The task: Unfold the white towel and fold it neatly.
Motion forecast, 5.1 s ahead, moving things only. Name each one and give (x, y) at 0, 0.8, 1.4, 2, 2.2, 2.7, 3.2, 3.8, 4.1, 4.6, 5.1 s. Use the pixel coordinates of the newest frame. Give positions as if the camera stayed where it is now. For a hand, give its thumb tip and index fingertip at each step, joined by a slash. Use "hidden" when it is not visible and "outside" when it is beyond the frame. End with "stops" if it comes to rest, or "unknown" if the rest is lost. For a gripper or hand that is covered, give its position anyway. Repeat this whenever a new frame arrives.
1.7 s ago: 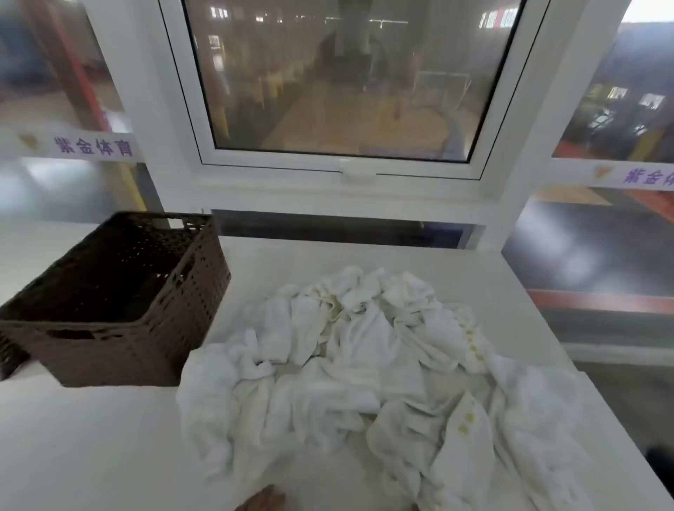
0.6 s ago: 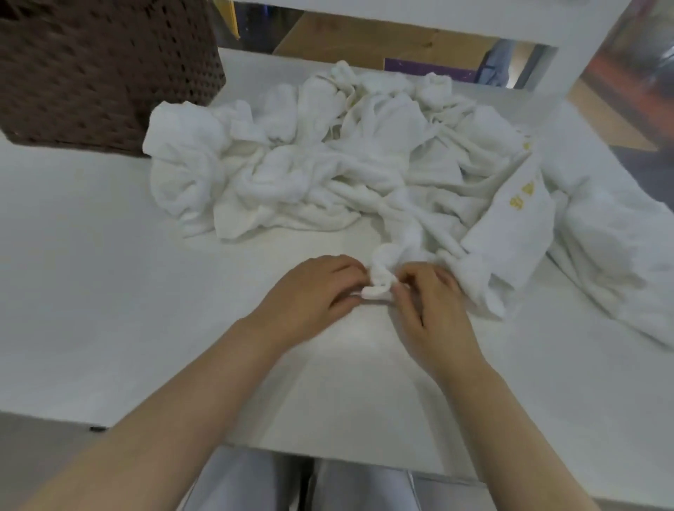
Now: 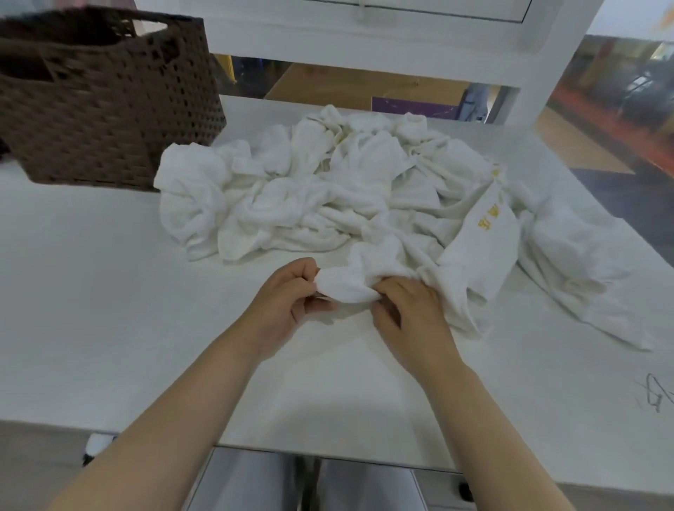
white towel with gold lettering: (432, 253) (370, 267) (347, 279) (353, 279) (375, 279) (332, 276) (335, 295) (346, 261) (306, 223) (282, 237) (312, 193)
left hand: (318, 292)/(304, 289) (249, 250)/(238, 234) (340, 318)/(343, 333) (218, 274)/(224, 272) (254, 296)/(268, 294) (313, 288)/(329, 283) (324, 318)/(322, 294) (303, 182)/(304, 174) (237, 27)/(245, 31) (205, 54)/(205, 52) outside
right hand: (377, 307)/(373, 297) (424, 318)/(408, 284) (396, 340)/(395, 336) (515, 310)/(506, 308) (549, 310)/(546, 304) (424, 231)/(414, 229) (348, 324)/(333, 317) (437, 250)/(425, 248) (459, 227)/(438, 227) (398, 289)/(394, 282) (509, 153)/(490, 176)

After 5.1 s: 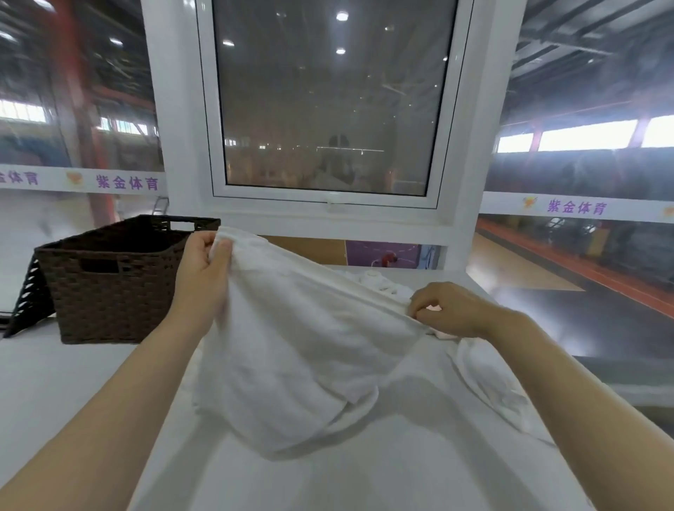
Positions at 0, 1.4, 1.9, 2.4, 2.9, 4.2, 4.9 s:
white towel with gold lettering: (300, 342) (300, 350) (303, 354) (299, 344) (329, 356) (350, 361) (348, 474)
left hand: (226, 237)/(226, 236) (339, 226)/(337, 234) (320, 232)/(326, 239) (318, 228)/(325, 233) (267, 209)/(277, 238) (231, 306)/(234, 331) (250, 416)/(244, 430)
right hand: (416, 312)/(409, 326) (339, 227)/(354, 219) (348, 335)/(344, 334) (398, 345)/(381, 343) (420, 237)/(414, 259) (470, 322)/(474, 341) (448, 417)/(442, 432)

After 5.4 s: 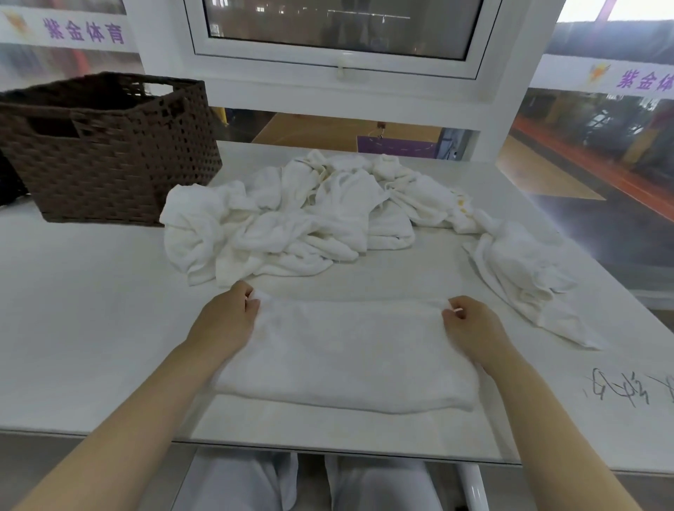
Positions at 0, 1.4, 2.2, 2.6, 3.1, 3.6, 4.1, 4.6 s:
white towel with gold lettering: (350, 353) (353, 353) (352, 361) (369, 362) (344, 359) (329, 361) (293, 357) (274, 362)
left hand: (253, 295)/(248, 295) (274, 319)/(269, 280) (314, 338)/(306, 301) (323, 333)/(318, 299) (444, 437)/(464, 416) (434, 334)/(420, 343) (240, 345)/(236, 333) (203, 365)/(205, 358)
right hand: (449, 312)/(442, 313) (454, 336)/(458, 333) (400, 341)/(417, 311) (467, 336)/(464, 317) (442, 324)/(472, 326) (426, 272)/(440, 277) (256, 261)/(257, 259) (232, 303)/(232, 293)

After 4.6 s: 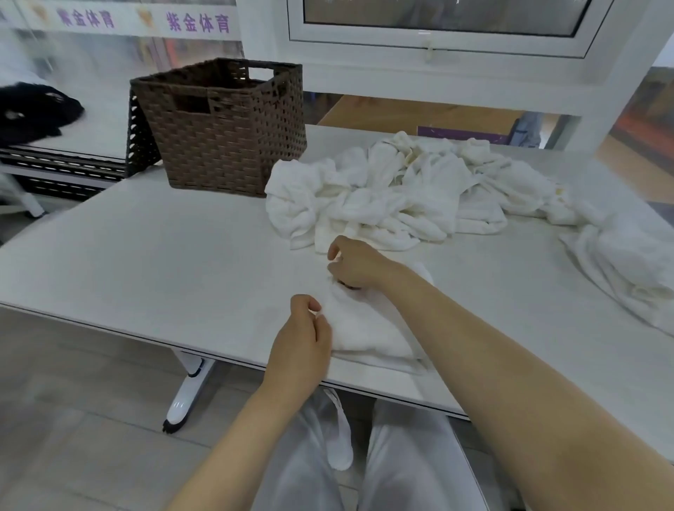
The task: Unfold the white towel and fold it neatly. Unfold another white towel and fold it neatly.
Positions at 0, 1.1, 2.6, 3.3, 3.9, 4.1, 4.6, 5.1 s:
white towel with gold lettering: (374, 321) (386, 320) (166, 255) (156, 255) stops
white towel: (379, 214) (379, 214) (379, 214) (379, 214) (379, 214) (377, 215) (400, 229) (396, 241)
left hand: (319, 313)/(320, 307) (378, 309)/(378, 278) (143, 266)/(141, 252) (209, 289)/(208, 268) (375, 283)/(377, 260) (366, 269)/(356, 237) (375, 266)/(362, 229) (341, 263)/(343, 230)
right hand: (335, 265)/(333, 257) (404, 324)/(401, 290) (166, 292)/(187, 245) (286, 271)/(284, 231) (399, 252)/(411, 232) (407, 243)/(408, 238) (431, 254)/(433, 256) (426, 289)/(418, 270)

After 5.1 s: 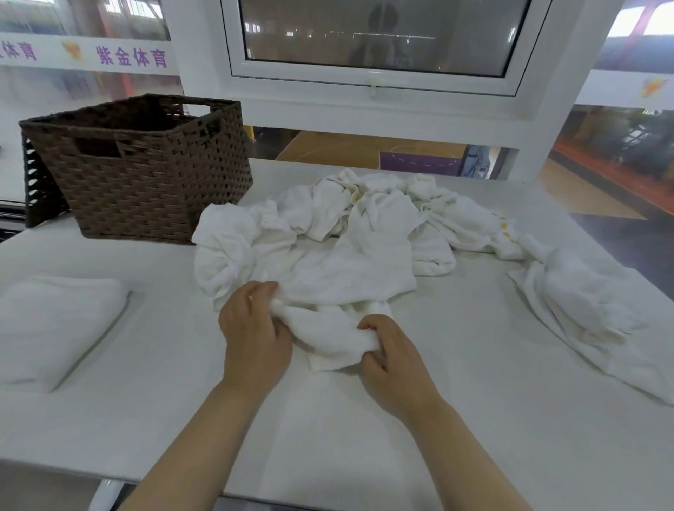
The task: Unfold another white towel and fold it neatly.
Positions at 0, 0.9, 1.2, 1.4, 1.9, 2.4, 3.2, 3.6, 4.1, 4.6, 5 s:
white towel: (332, 300) (317, 308) (322, 309) (330, 312) (339, 328) (331, 322) (361, 347) (359, 371) (371, 400) (351, 409) (351, 410)
left hand: (274, 326)/(274, 289) (330, 363)/(330, 347) (295, 359)/(306, 362) (266, 351)/(279, 349) (336, 382)/(324, 338) (315, 290)/(329, 281) (384, 394)/(393, 389) (413, 450)/(423, 435) (335, 343)/(343, 338) (327, 334)/(334, 343) (333, 344)/(330, 315)
right hand: (369, 355)/(357, 335) (355, 360)/(367, 374) (389, 352)/(374, 337) (405, 340)/(395, 326) (367, 345)/(363, 328) (373, 278)/(364, 271) (503, 261)/(484, 265) (451, 279)/(454, 276) (411, 275)/(411, 259) (369, 356)/(352, 330) (360, 347)/(350, 339)

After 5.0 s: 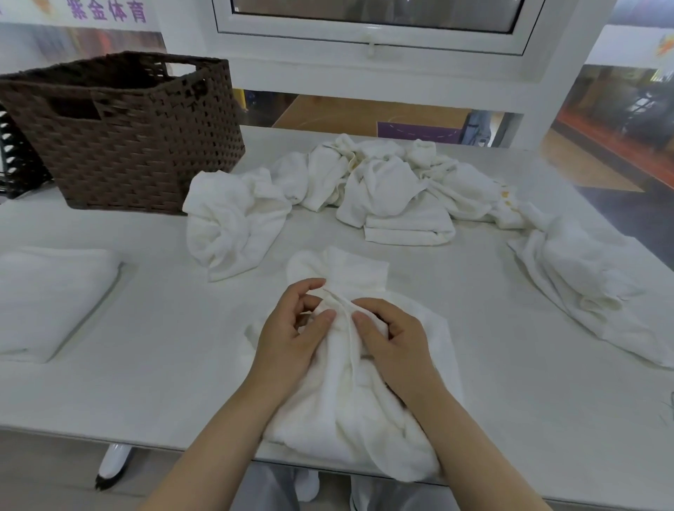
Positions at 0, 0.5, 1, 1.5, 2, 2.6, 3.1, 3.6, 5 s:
white towel: (350, 374) (350, 378) (359, 340) (347, 234) (313, 211) (297, 198) (334, 198) (380, 184) (398, 336)
left hand: (330, 311)/(327, 283) (323, 308)/(328, 294) (294, 226)/(299, 216) (183, 65)/(185, 64) (112, 10)/(115, 9) outside/(75, 1) (103, 9)/(124, 10) (209, 25)/(216, 33) (295, 260)/(292, 266)
right hand: (358, 314)/(348, 307) (354, 321)/(338, 318) (430, 296)/(415, 294) (524, 197)/(522, 186) (478, 159)/(512, 173) (519, 3)/(539, 56) outside (601, 26)/(593, 28) (511, 286)/(497, 286)

